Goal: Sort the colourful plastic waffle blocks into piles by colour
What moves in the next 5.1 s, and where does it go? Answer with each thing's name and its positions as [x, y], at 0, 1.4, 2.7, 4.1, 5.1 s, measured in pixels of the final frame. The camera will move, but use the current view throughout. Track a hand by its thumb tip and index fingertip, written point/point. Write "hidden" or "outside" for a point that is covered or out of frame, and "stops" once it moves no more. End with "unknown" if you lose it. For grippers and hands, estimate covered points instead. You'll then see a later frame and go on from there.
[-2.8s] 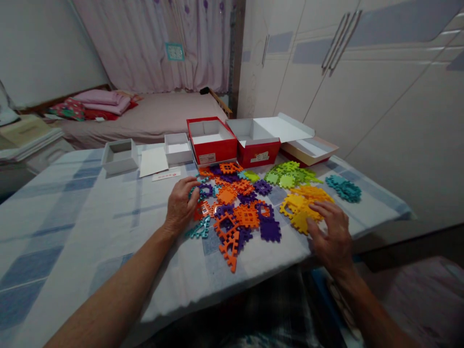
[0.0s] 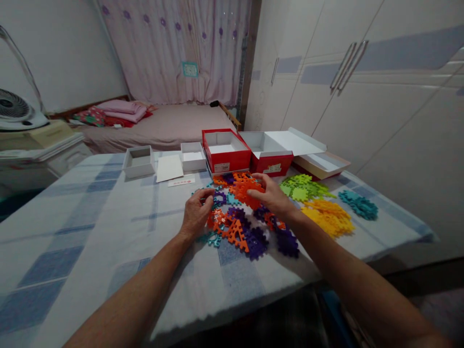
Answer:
bunch of orange waffle blocks: [248, 190] [246, 229] [190, 223] stops
small lime green waffle block: [267, 186] [267, 186] [267, 186] [300, 178] hidden
left hand: [212, 197]/[216, 192] [217, 197]/[221, 198] [172, 177]/[184, 187] [187, 182]/[191, 190] [200, 219]/[200, 217]
right hand: [246, 195]/[246, 181] [242, 225]/[245, 216] [203, 200]/[203, 190] [302, 171]/[302, 164] [237, 220]/[235, 217]

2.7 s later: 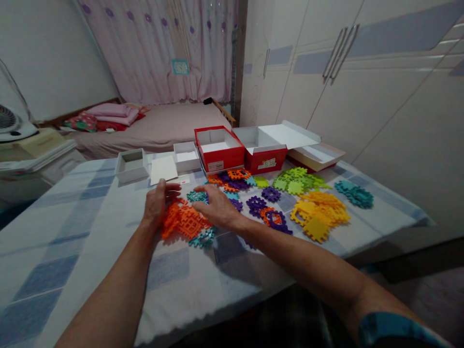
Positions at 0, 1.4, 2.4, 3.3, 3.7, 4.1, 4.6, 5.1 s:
bunch of orange waffle blocks: [184, 221] [184, 221] [184, 221] [184, 221] [162, 235] [164, 229] [150, 233] [151, 239]
small lime green waffle block: [262, 182] [294, 171] hidden hidden hidden hidden hidden hidden
orange lattice waffle block: [213, 218] [213, 218] [213, 218] [207, 211] [188, 219] stops
orange square window block: hidden [225, 216] [225, 216] [225, 216] [225, 216] [220, 214] [219, 203] [188, 250]
left hand: [164, 179]/[179, 189] [180, 184]/[186, 191] [196, 220]/[196, 217] [210, 219]/[211, 200] [174, 243]/[172, 222] [191, 241]/[198, 226] [185, 240]/[193, 227] [175, 235]/[181, 224]
right hand: [197, 201]/[197, 190] [297, 164]/[297, 157] [233, 218]/[232, 215] [227, 215]/[231, 213] [225, 226]/[225, 213] [227, 217]/[228, 215] [228, 197]/[222, 193] [200, 243]/[196, 234]

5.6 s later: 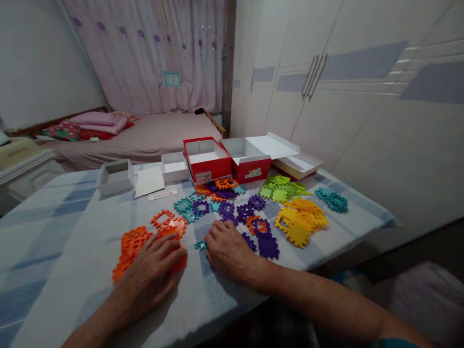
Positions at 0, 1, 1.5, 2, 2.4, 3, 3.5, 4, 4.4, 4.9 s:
orange square window block: [178, 261] [147, 298] stops
orange block with heart cutout: [226, 184] [223, 182] [226, 181] [174, 276] stops
orange square waffle block: hidden hidden hidden [202, 190] [202, 190] [203, 186] [221, 178] [212, 194] [181, 240] [189, 251]
left hand: [180, 267]/[190, 257] [177, 216]/[180, 213] [172, 213]/[176, 210] [166, 210]/[169, 209] [167, 211]/[171, 210] stops
right hand: [208, 251]/[211, 246] [229, 185]/[226, 183] [232, 181]/[227, 179] [188, 219]/[184, 215] [221, 191]/[219, 189] [206, 189]/[209, 188] [224, 178]/[224, 182] [215, 196]/[216, 195] [187, 231]/[185, 228] [217, 198]/[220, 197]

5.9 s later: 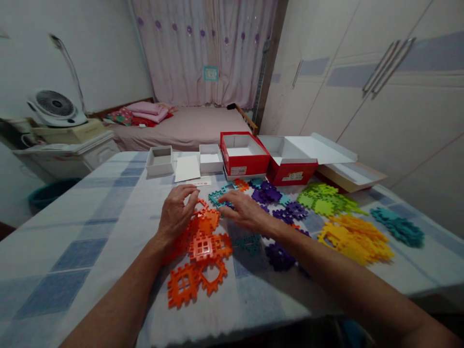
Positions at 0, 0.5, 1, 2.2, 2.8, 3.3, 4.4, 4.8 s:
orange ring waffle block: [293, 233] [293, 233] [293, 233] [293, 233] [293, 233] [293, 233] [261, 243] [246, 248]
solid purple square block: [310, 264] [310, 264] [310, 264] hidden [308, 263] [292, 252] [288, 252] [280, 255]
left hand: [197, 192]/[200, 194] [201, 196]/[204, 197] [200, 197]/[204, 197] [212, 207]/[212, 211] [237, 224]/[237, 217] [284, 236]/[284, 233] [209, 229]/[205, 222] [242, 241]/[242, 235]
right hand: [223, 205]/[221, 205] [242, 190]/[244, 187] [247, 186]/[246, 187] [243, 207]/[240, 200] [312, 279]/[313, 261] [302, 266]/[298, 260] [302, 267]/[298, 259] [284, 267]/[280, 252]

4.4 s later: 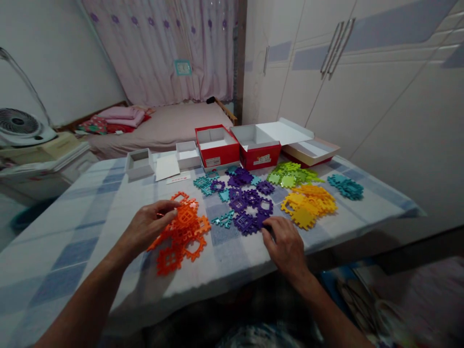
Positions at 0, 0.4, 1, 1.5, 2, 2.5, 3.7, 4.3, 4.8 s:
orange ring waffle block: [231, 216] [217, 221] hidden hidden hidden hidden hidden hidden hidden
teal triangular waffle block: [224, 219] [224, 219] [217, 220] [253, 171] [252, 176] [253, 181] [336, 164] [329, 176] hidden
small teal waffle block: [255, 180] [255, 180] [255, 180] [254, 178] [252, 177] [253, 181] [336, 164] [329, 176] hidden
solid purple square block: [259, 221] [248, 223] [262, 222] stops
left hand: [182, 211]/[182, 208] [211, 216]/[214, 213] [196, 199]/[196, 195] [224, 202]/[225, 199] [227, 204]/[228, 197] [223, 201]/[223, 190] [225, 196]/[230, 182] [229, 205]/[236, 203] [231, 209]/[237, 208]
right hand: [265, 229]/[263, 224] [246, 229]/[243, 219] [222, 225]/[219, 218] [249, 175]/[250, 173] [250, 183]/[250, 171] [252, 186]/[243, 177] [328, 163]/[329, 158] [332, 169]/[332, 166] [245, 172]/[241, 167]

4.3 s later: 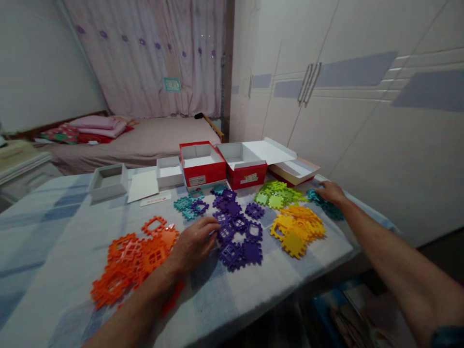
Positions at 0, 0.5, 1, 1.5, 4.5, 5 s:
bunch of teal waffle blocks: [186, 206] [186, 206] [186, 206] [186, 206] hidden [201, 205]
right hand: [315, 189]/[314, 185] [231, 192]/[228, 187] [216, 192]/[219, 189] [200, 192]/[200, 192] unknown

